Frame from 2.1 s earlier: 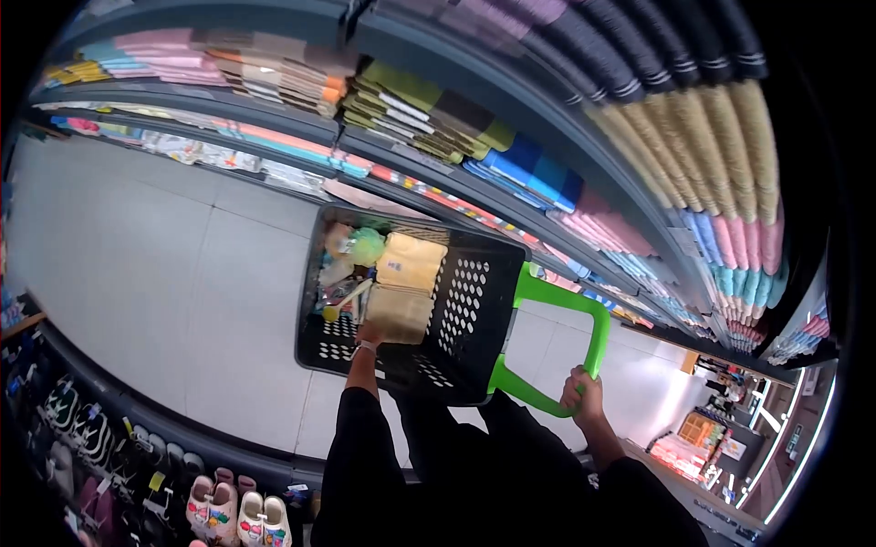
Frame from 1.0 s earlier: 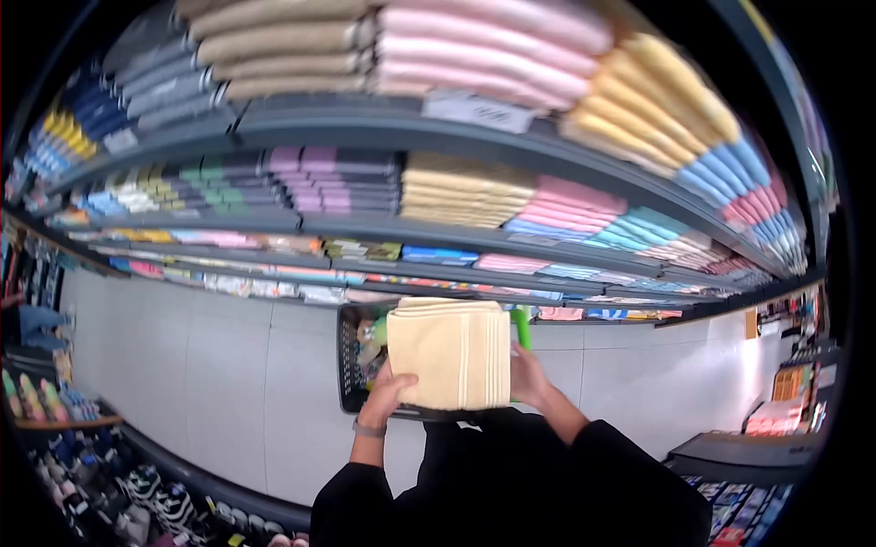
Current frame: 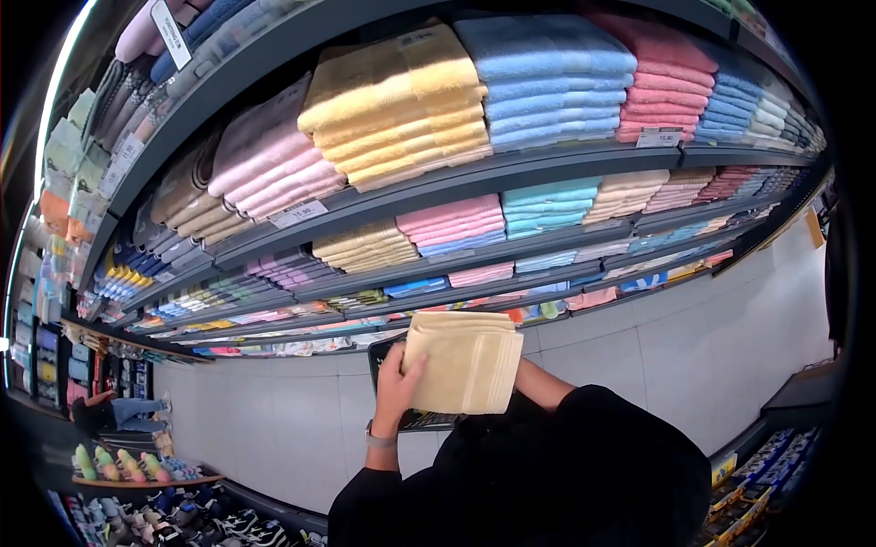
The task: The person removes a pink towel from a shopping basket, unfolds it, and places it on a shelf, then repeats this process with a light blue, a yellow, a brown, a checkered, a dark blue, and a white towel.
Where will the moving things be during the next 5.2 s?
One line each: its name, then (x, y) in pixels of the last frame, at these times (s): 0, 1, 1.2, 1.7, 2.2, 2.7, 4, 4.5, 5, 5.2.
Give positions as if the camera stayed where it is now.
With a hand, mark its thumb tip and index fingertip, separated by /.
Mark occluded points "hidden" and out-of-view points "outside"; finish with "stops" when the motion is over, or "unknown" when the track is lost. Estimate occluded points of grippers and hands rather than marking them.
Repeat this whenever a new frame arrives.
cream towel with white stripes: (463, 362) (436, 350) (436, 354) (408, 333) (375, 253) (366, 238) (365, 238) (367, 233) (348, 232) (348, 232)
left hand: (423, 355)/(420, 350) (392, 331)/(393, 327) (393, 340)/(401, 331) (363, 343)/(365, 329) (314, 236)/(322, 232) (333, 247)/(318, 232) (318, 253)/(318, 237) (334, 255)/(332, 233) (383, 385)/(381, 379) (421, 459)/(423, 460)
right hand: (474, 322)/(448, 333) (462, 317)/(438, 331) (463, 319)/(439, 335) (423, 322)/(426, 314) (389, 220)/(383, 225) (391, 182)/(384, 187) (390, 220)/(393, 213) (390, 238)/(389, 226) (489, 340)/(493, 324) (487, 353)/(492, 346)

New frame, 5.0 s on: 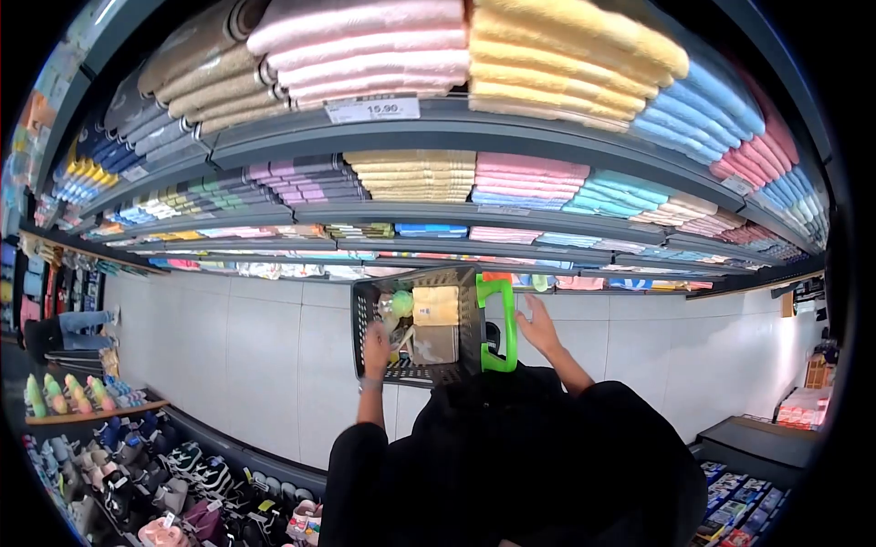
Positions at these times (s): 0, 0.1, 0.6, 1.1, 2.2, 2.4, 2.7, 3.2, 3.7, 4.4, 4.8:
black shopping basket with green handle: (419, 327) (414, 328) (408, 336) (439, 338) (462, 335) (441, 335) (407, 336) (348, 335) (328, 335) (337, 332) (339, 330)
left hand: (383, 336)/(381, 329) (402, 419)/(404, 419) (401, 412)/(404, 409) (441, 439)/(440, 431) (461, 441)/(463, 439) (457, 447)/(459, 443) (445, 454)/(445, 453) (364, 430)/(370, 428) (361, 431)/(367, 430) (385, 432)/(386, 431) (356, 409)/(359, 407)
right hand: (519, 310)/(525, 293) (509, 322)/(511, 314) (497, 317)/(501, 328) (513, 320)/(516, 329) (554, 325)/(557, 332) (518, 324)/(522, 329) (475, 321)/(478, 326) (407, 323)/(413, 330) (373, 323)/(377, 329) (371, 336)/(374, 337) (384, 340)/(388, 344)

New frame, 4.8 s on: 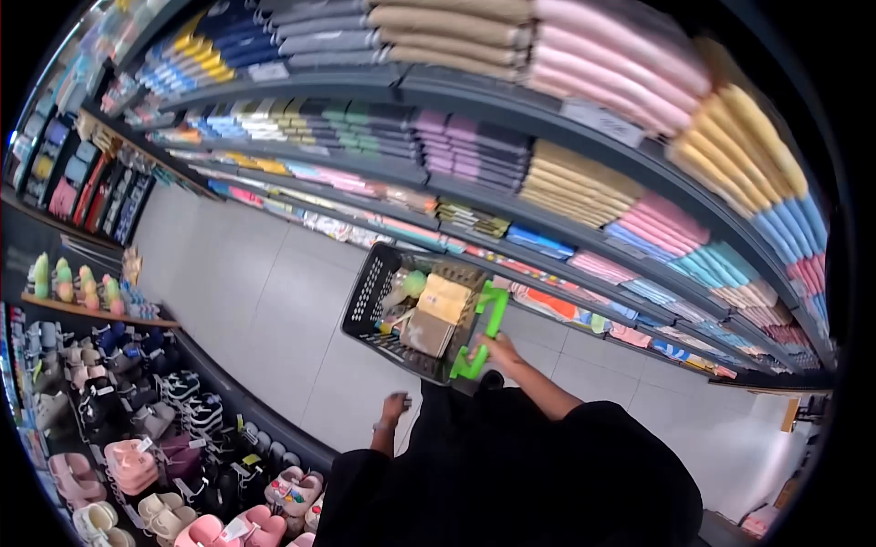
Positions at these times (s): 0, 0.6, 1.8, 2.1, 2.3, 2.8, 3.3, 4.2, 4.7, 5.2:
yellow towel with barcode label: (445, 298) (445, 298) (440, 290) (439, 297) (435, 291) (386, 267) (528, 328) (522, 340) (460, 334) (489, 331)
left hand: (405, 395)/(408, 393) (409, 323)/(411, 328) (435, 285)/(425, 274) (442, 292)/(440, 285) (438, 297)/(437, 291) (391, 299)/(385, 286) (485, 371)/(478, 336) (482, 346)/(481, 325) (416, 341)/(419, 317) (434, 319)/(435, 301)
right hand: (478, 335)/(478, 340) (481, 325)/(481, 334) (481, 325)/(482, 331) (479, 323)/(481, 330) (479, 322)/(480, 329) (469, 317)/(468, 310) unknown

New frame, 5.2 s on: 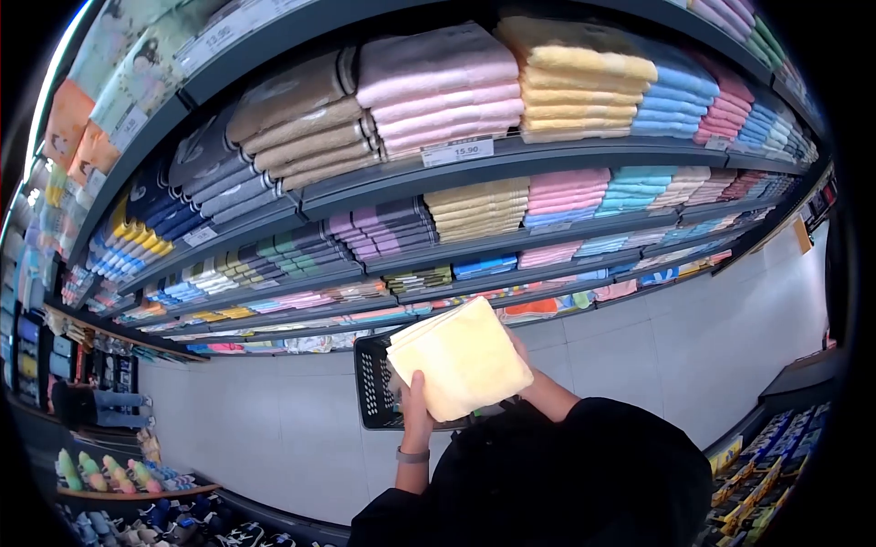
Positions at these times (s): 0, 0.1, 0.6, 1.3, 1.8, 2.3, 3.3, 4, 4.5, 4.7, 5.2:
yellow towel with barcode label: (461, 360) (471, 356) (482, 346) (459, 348) (480, 336) (475, 340) (548, 323) (515, 326) (517, 315) (553, 299) (584, 84)
left hand: (417, 373)/(412, 360) (438, 372)/(436, 359) (452, 362)/(445, 353) (455, 364)/(438, 351) (451, 372)/(430, 363) (438, 377)/(430, 371) (478, 367)/(489, 361) (483, 343)/(478, 332) (475, 320)/(472, 298) (522, 291)/(515, 269) (595, 26)/(576, 30)
right hand: (499, 330)/(476, 322) (508, 323)/(486, 317) (512, 326)/(504, 316) (494, 347)/(501, 333) (511, 322)/(507, 309) (510, 323)/(505, 311) (537, 304)/(492, 323) (556, 296)/(515, 312) (561, 331)/(561, 310) (608, 305)/(602, 292) (688, 57)/(662, 51)

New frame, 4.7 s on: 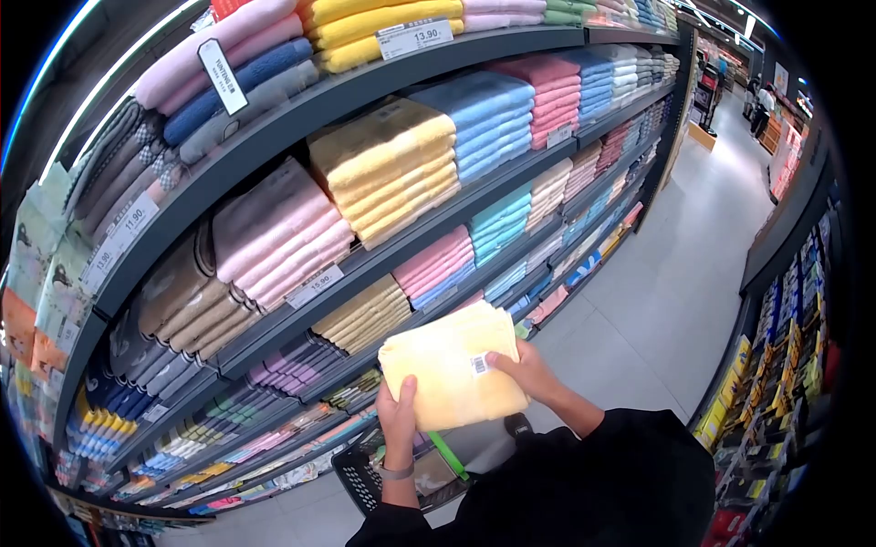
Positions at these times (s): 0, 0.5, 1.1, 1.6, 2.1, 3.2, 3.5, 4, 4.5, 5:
black shopping basket with green handle: (400, 469) (400, 469) (400, 469) (400, 469) (400, 469) (400, 469) (402, 471) (401, 468) (422, 461) (422, 464)
yellow towel with barcode label: (453, 366) (412, 161) (367, 145) (356, 132) (376, 129) stops
left hand: (409, 379)/(400, 362) (354, 135)/(349, 142) (328, 130)/(294, 140) (313, 162)/(306, 135) (343, 158)/(337, 141) (408, 458)/(400, 455) (461, 490)/(445, 489) (445, 509)/(432, 500) (450, 525)/(439, 524) (453, 512)/(447, 510)
right hand: (489, 357)/(484, 345) (460, 96)/(438, 105) (392, 76)/(384, 80) (400, 74)/(395, 81) (436, 119)/(421, 104) (450, 339)/(449, 348) (429, 437)/(432, 436) (428, 443)/(432, 444) (455, 421)/(462, 427) (441, 419)/(453, 423)

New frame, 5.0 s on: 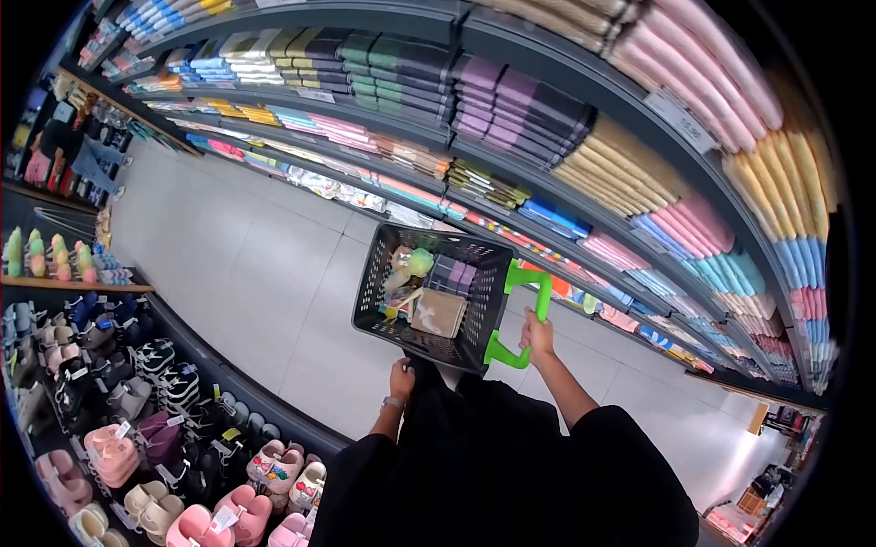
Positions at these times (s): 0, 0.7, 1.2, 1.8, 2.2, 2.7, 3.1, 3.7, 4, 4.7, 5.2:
black shopping basket with green handle: (433, 297) (398, 271) (402, 267) (400, 274) (404, 284) stops
brown towel with white swan: (437, 312) (408, 297) (416, 305) (410, 276) (409, 265) (439, 301) (451, 294) (454, 279) (495, 285) (476, 282) (475, 274)
left hand: (411, 367)/(408, 358) (385, 298)/(383, 299) (403, 299)/(391, 304) (394, 276)/(390, 270) (364, 267)/(370, 241) (403, 325)/(401, 289) (420, 321)/(414, 284) (407, 326)/(402, 265) (464, 308)/(454, 252) (466, 248)/(463, 225) (432, 262)/(432, 241)
right hand: (528, 309)/(531, 324) (484, 299)/(484, 315) (486, 299)/(484, 311) (484, 302)/(483, 309) (516, 291)/(517, 280) unknown

